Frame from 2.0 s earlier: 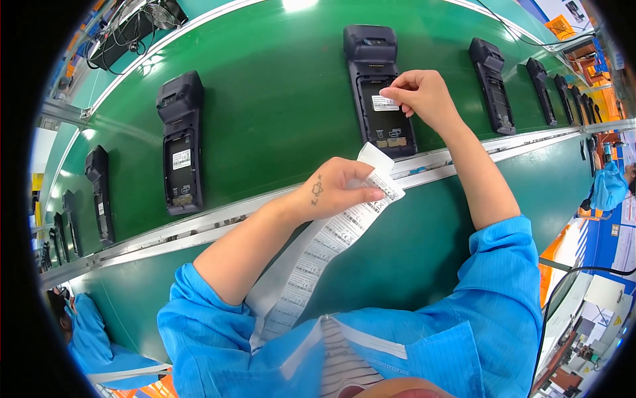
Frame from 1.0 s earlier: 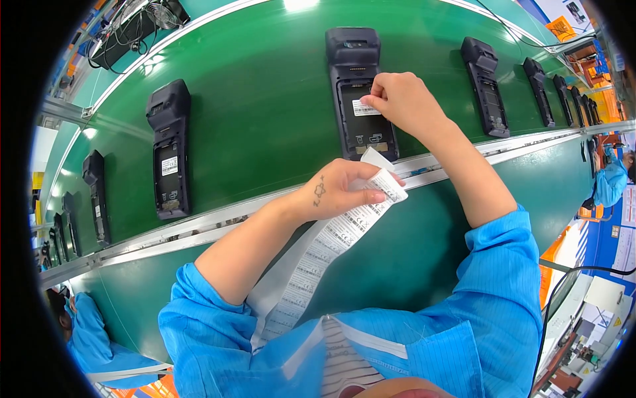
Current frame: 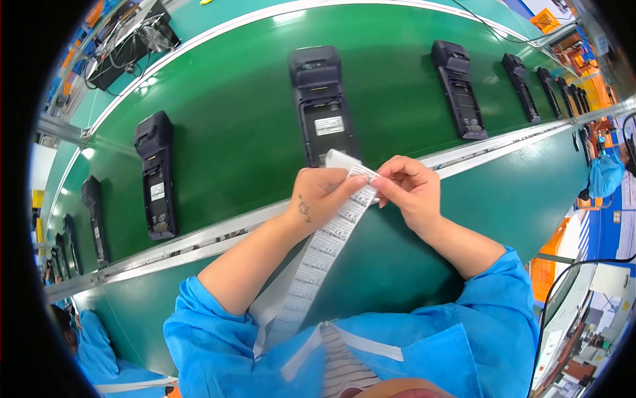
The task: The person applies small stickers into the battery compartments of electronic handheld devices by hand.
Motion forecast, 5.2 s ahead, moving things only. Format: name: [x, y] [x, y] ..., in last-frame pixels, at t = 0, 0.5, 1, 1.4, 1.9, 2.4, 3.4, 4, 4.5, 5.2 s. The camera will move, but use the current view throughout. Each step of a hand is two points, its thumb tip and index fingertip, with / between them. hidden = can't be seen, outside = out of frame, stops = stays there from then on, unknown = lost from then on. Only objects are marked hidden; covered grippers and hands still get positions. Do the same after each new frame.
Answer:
long white label backing strip: [318, 257] [336, 245] [345, 245] [349, 242] [357, 239] [364, 236] [380, 237] [390, 235] [397, 232] [401, 229]
small white barcode sticker: hidden [381, 164] [479, 92] [463, 98] [461, 99] [459, 99] [467, 100] [467, 100] [467, 100] [455, 101]
left hand: [361, 180]/[345, 199] [376, 186]/[375, 173] [381, 183]/[382, 184] [384, 188]/[384, 189] [393, 186]/[392, 187] [400, 183]/[400, 186] [422, 186]/[427, 183] [430, 183]/[436, 172] [428, 175]/[432, 171] [440, 175]/[440, 171]
right hand: [377, 182]/[379, 176] [386, 174]/[390, 170] [484, 87]/[485, 92] [464, 92]/[467, 96] [462, 93]/[464, 97] [458, 94]/[461, 97] [422, 153]/[421, 147] [431, 155]/[438, 155] [425, 144]/[425, 146] [453, 93]/[454, 95]

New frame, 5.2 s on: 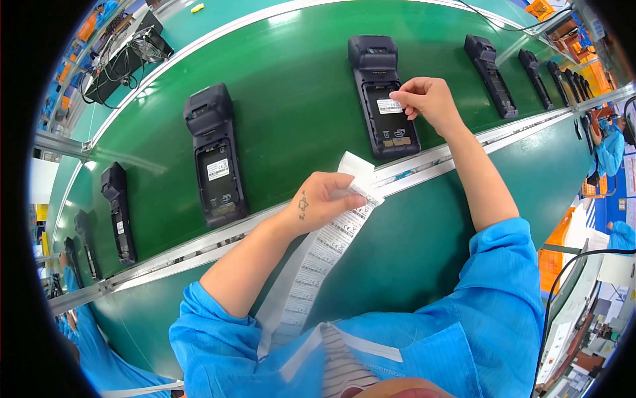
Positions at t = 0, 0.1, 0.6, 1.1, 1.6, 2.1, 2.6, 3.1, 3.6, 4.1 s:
long white label backing strip: [314, 264] [316, 263] [324, 260] [335, 256] [346, 253] [358, 247] [381, 228] [379, 229] [384, 224] [401, 219]
small white barcode sticker: [389, 105] [388, 105] [387, 107] [387, 106] [398, 96] stops
small white barcode sticker: hidden hidden hidden hidden hidden hidden [403, 160] [431, 124] [437, 125] [448, 121]
left hand: [364, 202]/[368, 194] [365, 201]/[369, 194] [374, 199]/[377, 192] [383, 197]/[388, 189] [397, 175]/[398, 173] [402, 168]/[398, 175] [412, 166]/[407, 160] [408, 174]/[406, 169] [405, 151]/[404, 150] [427, 156]/[426, 160]
right hand: [395, 94]/[398, 96] [392, 96]/[397, 98] [388, 96]/[394, 98] [384, 99]/[393, 101] [403, 112]/[414, 120] [409, 175]/[413, 170] [414, 173]/[417, 164] [439, 131]/[440, 129] [445, 130]/[447, 127] [456, 125]/[457, 125]

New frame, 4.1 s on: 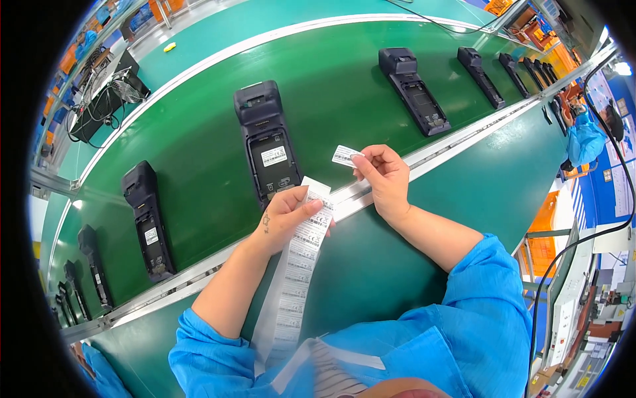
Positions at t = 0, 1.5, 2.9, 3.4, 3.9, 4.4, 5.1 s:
long white label backing strip: [297, 271] [323, 222] [358, 259] [352, 354] [378, 359] [396, 347] [422, 330]
small white barcode sticker: [347, 156] [374, 98] [430, 98] [430, 113] [459, 53] [450, 60] [449, 64]
left hand: [319, 203]/[325, 204] [358, 147]/[360, 144] [427, 172]/[413, 160] [422, 211]/[422, 208] [446, 208]/[440, 217] [461, 199]/[450, 206] [482, 182]/[472, 197]
right hand: [356, 159]/[359, 158] [384, 104]/[384, 105] [449, 98]/[438, 91] [456, 121]/[457, 115] [470, 41]/[475, 49] [460, 48]/[463, 54] [457, 52]/[461, 57]

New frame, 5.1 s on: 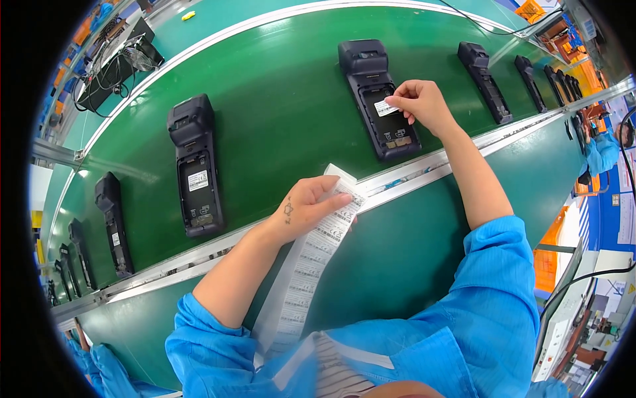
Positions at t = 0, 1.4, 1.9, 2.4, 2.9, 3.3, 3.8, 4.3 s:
long white label backing strip: [307, 265] [341, 256] [354, 255] [367, 248] [374, 239] [381, 243] [388, 239] [396, 234]
left hand: [350, 198]/[353, 205] [382, 190]/[385, 179] [391, 189]/[398, 179] [400, 177]/[404, 174] [402, 162]/[404, 161] [419, 177]/[417, 172] [428, 175]/[426, 171] [434, 174]/[433, 170]
right hand: [388, 100]/[394, 102] [380, 160]/[391, 159] [388, 166]/[390, 169] [387, 147]/[384, 150] [399, 123]/[399, 124] [387, 97]/[392, 99] [387, 100]/[389, 102] [381, 101]/[387, 103]

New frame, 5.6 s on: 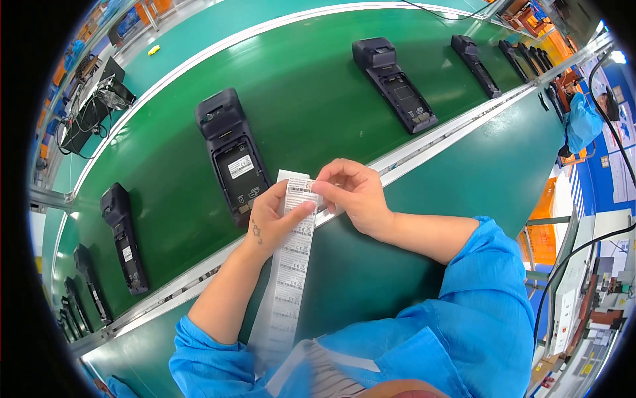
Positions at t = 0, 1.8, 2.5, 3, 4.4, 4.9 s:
long white label backing strip: [290, 269] hidden [323, 251] [329, 257] [360, 235] [369, 230]
small white barcode sticker: [302, 187] [399, 92] [394, 96] [398, 92] [398, 92] [393, 97]
right hand: [319, 189]/[321, 185] [397, 86]/[404, 88] [399, 92]/[413, 94] [356, 154]/[359, 156] [397, 89]/[396, 90] [390, 90]/[396, 91]

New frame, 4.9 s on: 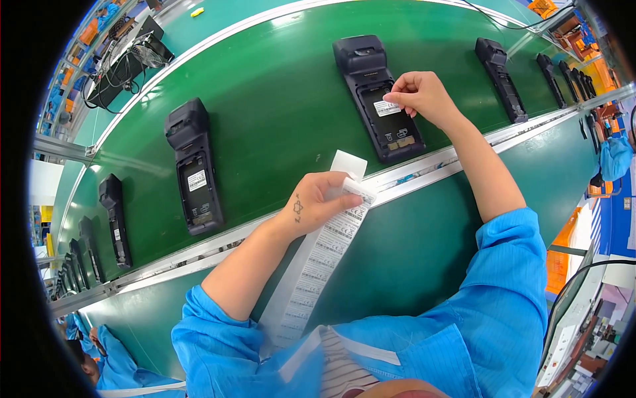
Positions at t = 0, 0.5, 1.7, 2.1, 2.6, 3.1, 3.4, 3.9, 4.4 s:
long white label backing strip: [319, 261] [327, 256] [350, 239] [349, 232] [363, 222] [363, 233] [370, 235] [367, 233] [377, 230]
small white barcode sticker: [388, 106] [386, 105] [372, 110] stops
small white barcode sticker: hidden hidden hidden hidden [382, 136] [404, 112] [419, 118] [423, 111] [427, 110]
left hand: [361, 202]/[363, 196] [370, 194]/[372, 189] [377, 174]/[377, 181] [358, 158]/[346, 182] [381, 168]/[376, 163] [388, 167]/[385, 164] [405, 179]/[409, 175] [403, 161]/[406, 155] [421, 162]/[421, 163]
right hand: [387, 97]/[396, 98] [386, 96]/[395, 98] [384, 173]/[385, 165] [380, 168]/[385, 165] [396, 138]/[400, 139] [414, 115]/[416, 113] [427, 119]/[431, 117] [432, 113]/[437, 112] [436, 111]/[438, 111]

